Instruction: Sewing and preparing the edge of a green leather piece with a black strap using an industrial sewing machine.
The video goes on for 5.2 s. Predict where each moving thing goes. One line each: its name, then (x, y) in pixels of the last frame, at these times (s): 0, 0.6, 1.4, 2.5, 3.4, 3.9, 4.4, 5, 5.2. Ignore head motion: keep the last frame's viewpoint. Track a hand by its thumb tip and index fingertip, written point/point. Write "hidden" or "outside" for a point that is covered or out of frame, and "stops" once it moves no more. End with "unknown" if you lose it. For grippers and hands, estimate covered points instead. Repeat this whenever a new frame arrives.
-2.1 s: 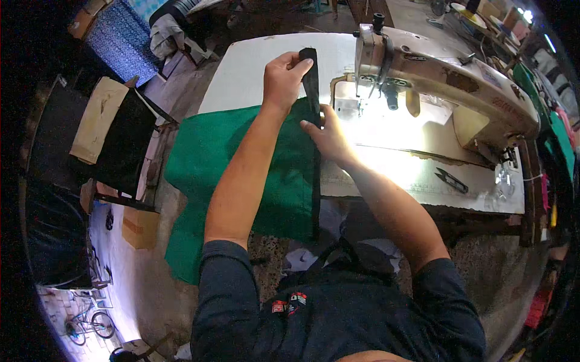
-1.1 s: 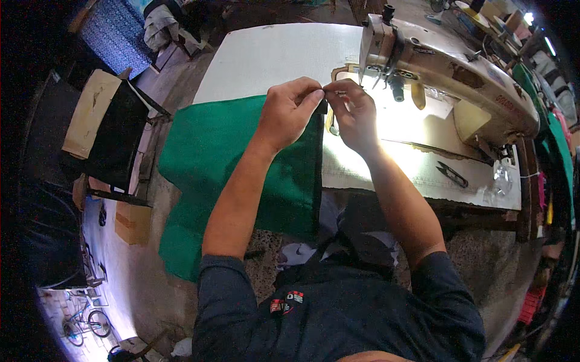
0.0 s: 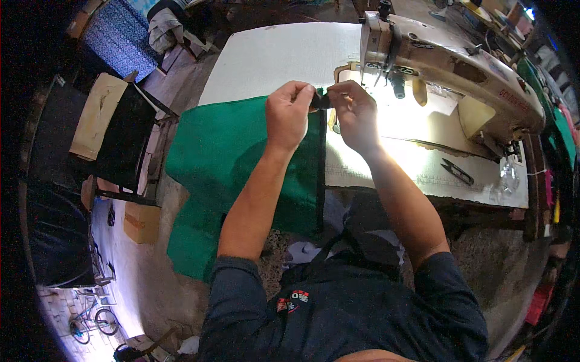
green leather piece with black zipper strap: (248, 154) (247, 157) (290, 157) (260, 148) (278, 152) (282, 151) (280, 146) stops
left hand: (311, 89)/(315, 90) (303, 88)/(306, 87) (334, 88)/(338, 83) (355, 94)/(355, 91) (383, 112)/(379, 108) (384, 117)/(384, 116) stops
right hand: (331, 93)/(330, 91) (329, 118)/(334, 98) (359, 105)/(362, 90) (503, 198)/(504, 195) (504, 201)/(506, 195) (447, 154)/(443, 145) (401, 120)/(398, 114) (401, 121)/(396, 120) (402, 122)/(399, 119)

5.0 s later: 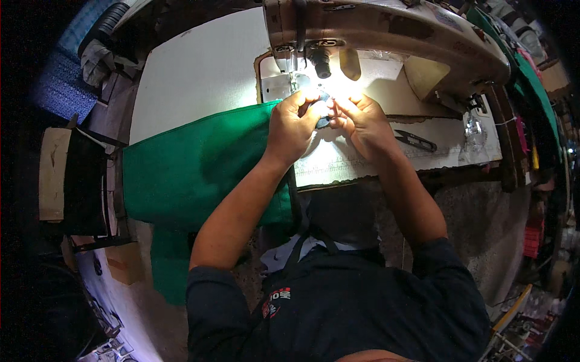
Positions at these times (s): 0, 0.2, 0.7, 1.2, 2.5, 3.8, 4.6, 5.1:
right hand: (336, 101)/(331, 100) (337, 101)/(334, 98) (343, 97)/(336, 93) (350, 91)/(345, 93) (338, 105)/(334, 99) (335, 108)/(335, 107) (331, 102)/(337, 105) (333, 123)/(328, 116)

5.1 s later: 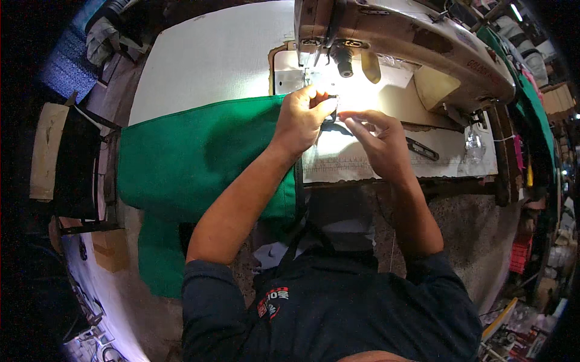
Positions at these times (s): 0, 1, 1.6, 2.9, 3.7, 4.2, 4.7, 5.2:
small metal zipper slider: (338, 98) (331, 90) (335, 96) (337, 114) (340, 114) stops
left hand: (335, 102)/(334, 102) (329, 93)/(332, 90) (332, 98)/(335, 99) (332, 112)/(334, 110) (337, 113)/(340, 109) stops
right hand: (347, 123)/(342, 115) (346, 103)/(356, 104) (351, 103)/(356, 95) (344, 123)/(342, 102) (343, 120)/(355, 96) (344, 121)/(353, 95) (346, 120)/(354, 100) (345, 122)/(355, 102)

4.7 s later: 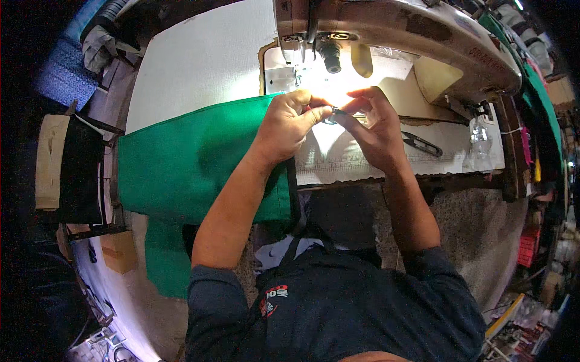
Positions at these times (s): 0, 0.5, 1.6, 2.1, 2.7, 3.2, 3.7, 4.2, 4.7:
green leather piece with black zipper strap: (208, 160) (210, 159) (209, 159) (208, 158) (208, 159) (211, 156) (215, 154) (220, 149) (211, 156)
left hand: (329, 114)/(331, 109) (330, 114)/(332, 110) (330, 112)/(333, 105) (334, 119)/(337, 111) (330, 125)/(334, 116) (325, 120)/(329, 113) (318, 110)/(322, 104) (316, 109)/(321, 103) (323, 109)/(326, 107)
right hand: (338, 117)/(346, 96) (338, 120)/(347, 99) (337, 120)/(348, 99) (339, 124)/(339, 118) (341, 125)/(349, 101) (338, 123)/(349, 98) (334, 111)/(347, 93) (330, 112)/(341, 93) (334, 118)/(332, 112)

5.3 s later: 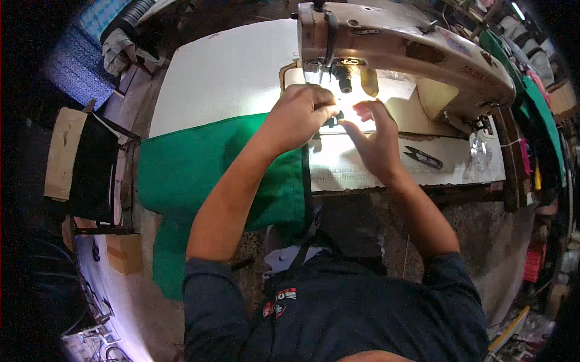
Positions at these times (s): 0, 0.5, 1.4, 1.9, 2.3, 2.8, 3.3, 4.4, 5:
green leather piece with black zipper strap: (227, 172) (222, 178) (222, 173) (217, 183) (204, 195) (224, 199) (226, 212) (234, 210) (238, 196)
small metal zipper slider: hidden hidden hidden hidden hidden hidden (279, 156) (293, 164) hidden
left hand: (331, 112)/(331, 107) (320, 96)/(318, 94) (345, 136)/(331, 113) (311, 94)/(317, 88) (298, 67)/(301, 57) (233, 125)/(213, 127) (269, 152)/(262, 161) (284, 162)/(276, 165) (302, 139)/(297, 138)
right hand: (343, 127)/(351, 108) (325, 125)/(327, 125) (323, 135)/(320, 132) (315, 111)/(313, 91) (289, 97)/(286, 84) (273, 127)/(267, 117) (297, 169)/(297, 170) (299, 175)/(296, 177) (319, 144)/(307, 128)

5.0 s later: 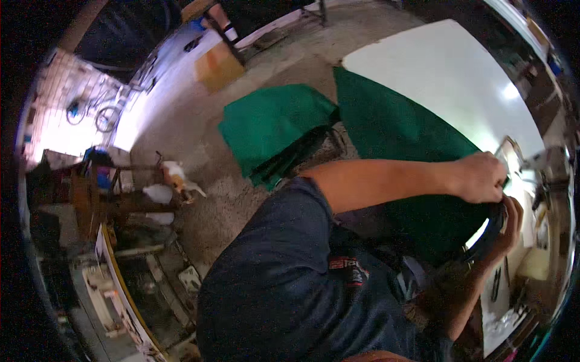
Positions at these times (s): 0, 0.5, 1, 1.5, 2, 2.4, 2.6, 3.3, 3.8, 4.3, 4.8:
green leather piece with black zipper strap: (417, 158) (418, 170) (440, 174) (438, 175) (435, 173) (434, 179) (432, 179) (444, 155) (397, 109) (371, 106) (372, 95)
small metal zipper slider: hidden hidden (493, 191) hidden hidden hidden hidden hidden (462, 115) hidden hidden
left hand: (497, 195)/(491, 188) (492, 188)/(484, 185) (494, 191)/(484, 187) (496, 197)/(484, 191) (494, 192)/(483, 187) (508, 193)/(505, 185) (511, 183)/(505, 179) (515, 98)/(506, 99) (481, 7)/(466, 8) outside/(426, 1) outside
right hand: (496, 209)/(506, 195) (490, 211)/(497, 202) (489, 223)/(494, 216) (493, 220)/(498, 210) (489, 206)/(494, 197) (485, 194)/(487, 186) (477, 193)/(481, 178) (477, 144)/(479, 129) (432, 177)/(441, 172) (413, 121)/(418, 120) (402, 138)/(415, 130)

